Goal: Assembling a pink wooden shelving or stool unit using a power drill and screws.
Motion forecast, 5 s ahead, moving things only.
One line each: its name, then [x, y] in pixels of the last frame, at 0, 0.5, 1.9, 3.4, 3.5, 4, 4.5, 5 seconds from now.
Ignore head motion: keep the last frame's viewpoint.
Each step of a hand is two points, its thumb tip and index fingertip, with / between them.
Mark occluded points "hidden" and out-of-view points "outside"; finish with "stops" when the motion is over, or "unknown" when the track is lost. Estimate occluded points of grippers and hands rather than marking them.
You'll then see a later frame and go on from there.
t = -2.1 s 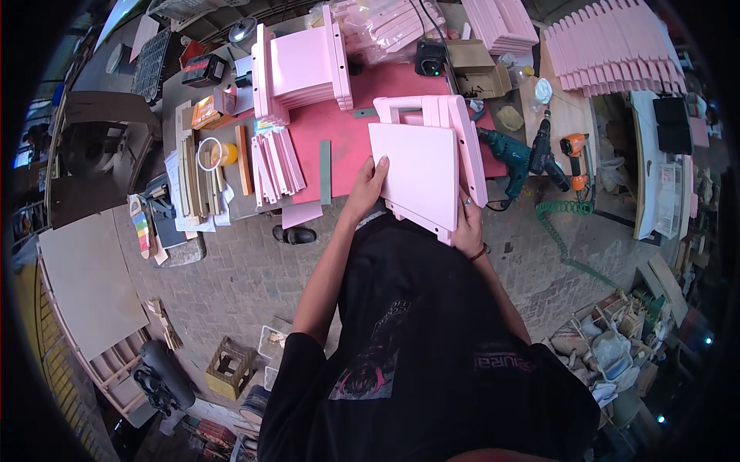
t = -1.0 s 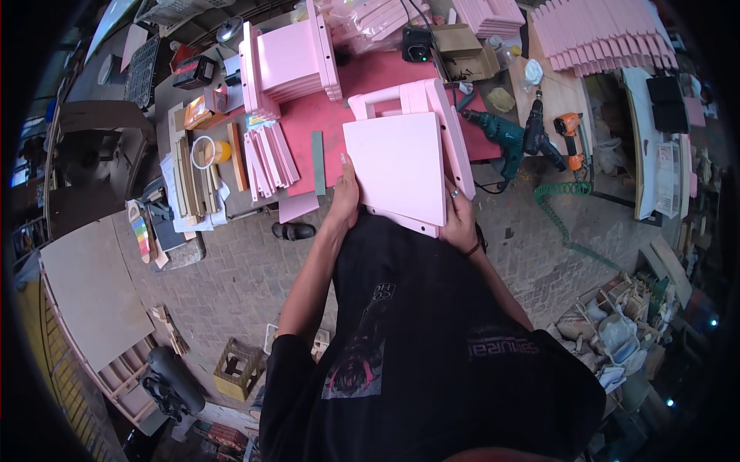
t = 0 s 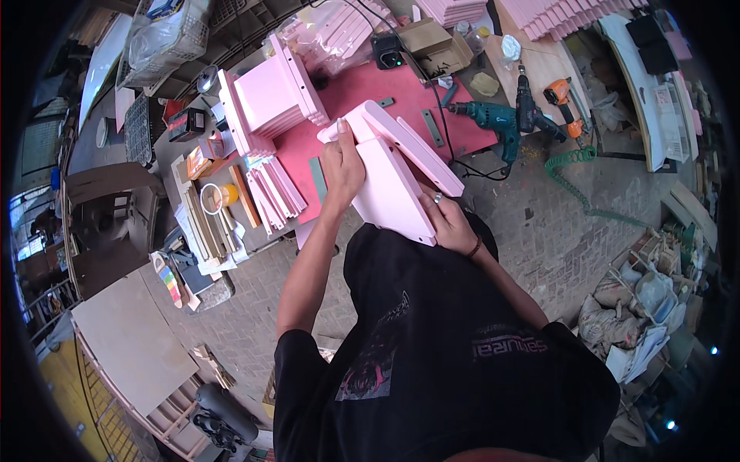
pink wooden folding stool assembly: [391, 171] [386, 163] [371, 152] [389, 148] [385, 147] [387, 150] [398, 144] [403, 145]
left hand: [340, 124]/[352, 159] [326, 117]/[346, 145] [315, 115]/[345, 136] [422, 217]/[405, 182] [422, 213]/[402, 180] [427, 211]/[402, 176] [434, 207]/[407, 172] [437, 204]/[419, 179]
right hand: [425, 199]/[413, 184] [424, 195]/[413, 169] [405, 204]/[405, 158] [421, 209]/[408, 176] [416, 202]/[407, 179] [467, 199]/[448, 192] [364, 91]/[366, 91] [373, 93]/[381, 81]

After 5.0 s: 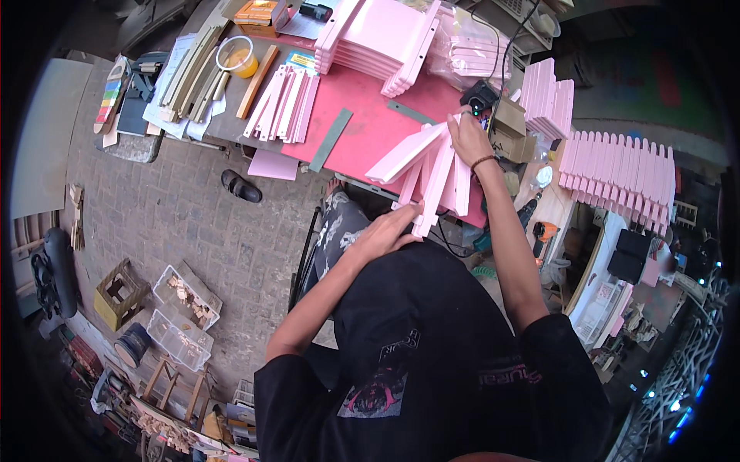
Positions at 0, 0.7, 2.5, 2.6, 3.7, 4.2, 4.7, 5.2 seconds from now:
pink wooden folding stool assembly: [434, 171] [432, 179] [409, 183] [408, 183] [423, 164] stops
left hand: [420, 237]/[423, 207] [412, 248]/[425, 218] [413, 141]/[421, 142] [414, 140]/[424, 140] [427, 171]/[432, 169] [434, 179]/[434, 169] [427, 186]/[423, 173] [426, 168]/[422, 156]
right hand: [450, 114]/[460, 112] [456, 130]/[469, 128] [436, 135]/[452, 139] [436, 133]/[452, 137] [436, 176]/[459, 140] [438, 175]/[461, 139] [452, 181]/[462, 141] [447, 193]/[463, 152]

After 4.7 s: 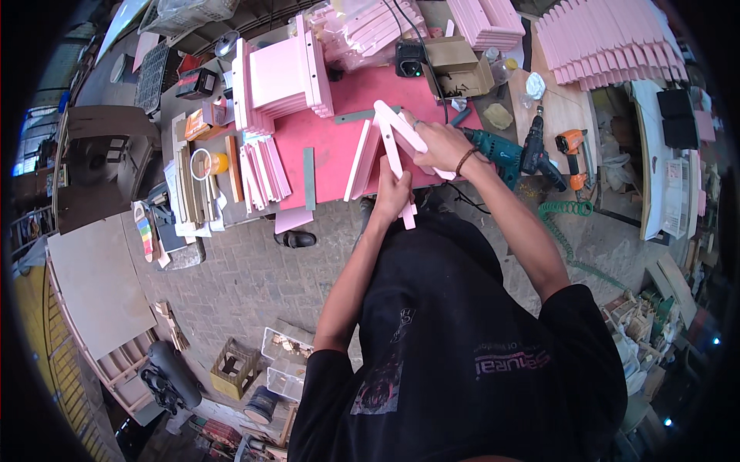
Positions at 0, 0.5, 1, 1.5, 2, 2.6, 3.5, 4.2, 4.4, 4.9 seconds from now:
pink wooden folding stool assembly: [390, 152] [386, 157] [375, 148] [370, 121] [381, 118] [384, 119] [374, 116] [374, 115] [360, 107] [383, 121]
left hand: [409, 171]/[399, 161] [396, 156]/[390, 146] [385, 156]/[377, 143] [376, 120]/[372, 111] [381, 113]/[377, 106] [394, 116]/[381, 106] [382, 109]/[384, 112] [356, 100]/[356, 106] [362, 101]/[362, 108] [389, 125]/[384, 122]
right hand: [421, 156]/[411, 113] [424, 169]/[412, 124] [419, 156]/[406, 116] [408, 183]/[415, 159] [394, 200]/[392, 167] [396, 199]/[397, 169] [391, 199]/[393, 171] [383, 209]/[374, 202] [390, 203]/[377, 202] [400, 212]/[395, 199]

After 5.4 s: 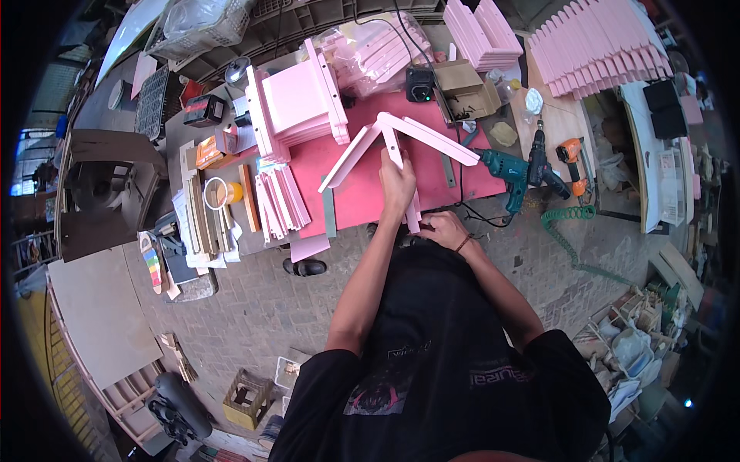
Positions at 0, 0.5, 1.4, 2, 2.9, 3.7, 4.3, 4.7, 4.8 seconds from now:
pink wooden folding stool assembly: [394, 154] [391, 154] [401, 155] [411, 169] [403, 170] [404, 169] [398, 156] [381, 162] [381, 162]
left hand: [402, 155]/[396, 152] [403, 155]/[396, 152] [409, 184]/[399, 177] [422, 182]/[409, 169] [424, 174]/[411, 162] [425, 175]/[410, 166] [406, 171]/[402, 165] [392, 165]/[391, 165] [390, 164]/[391, 166]
right hand: [415, 235]/[416, 223] [408, 234]/[402, 227] [407, 234]/[400, 223] [443, 217]/[446, 197] [400, 196]/[409, 186] [405, 196]/[411, 185] [472, 215]/[481, 199] [517, 184]/[534, 175] [516, 196]/[529, 189]

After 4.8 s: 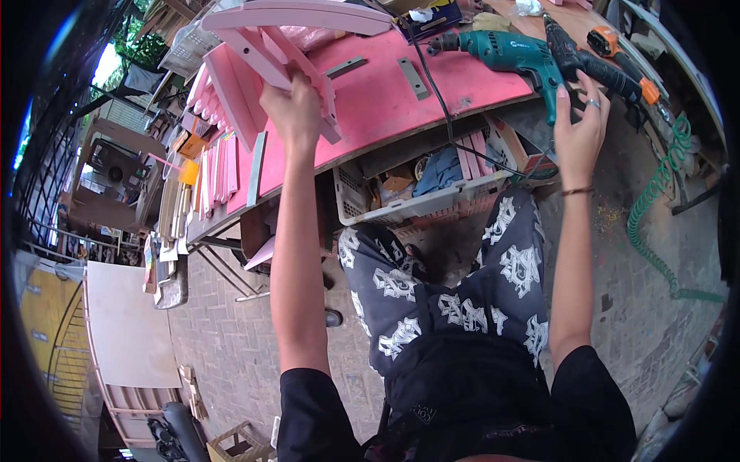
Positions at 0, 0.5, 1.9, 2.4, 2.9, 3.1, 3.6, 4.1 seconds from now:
pink wooden folding stool assembly: [277, 60] [267, 66] [300, 67] [309, 63] [300, 67] [304, 63] [303, 63] [309, 58]
teal corded power drill: [515, 53] [515, 53] [513, 50] [570, 144] [562, 190] [530, 209] [449, 196] [425, 188]
left hand: [295, 62]/[305, 72] [278, 70]/[287, 85] [320, 86]/[315, 84] [327, 78]/[320, 81] [293, 91]/[329, 99] [300, 85]/[328, 92] [311, 78]/[325, 75] [330, 72]/[324, 74]
right hand: [558, 92]/[573, 76] [334, 154]/[324, 142] [546, 65]/[553, 82] [595, 212]/[573, 182] [567, 293]/[551, 250] [511, 328]/[521, 280] [458, 284]/[436, 270] [436, 297]/[434, 252]

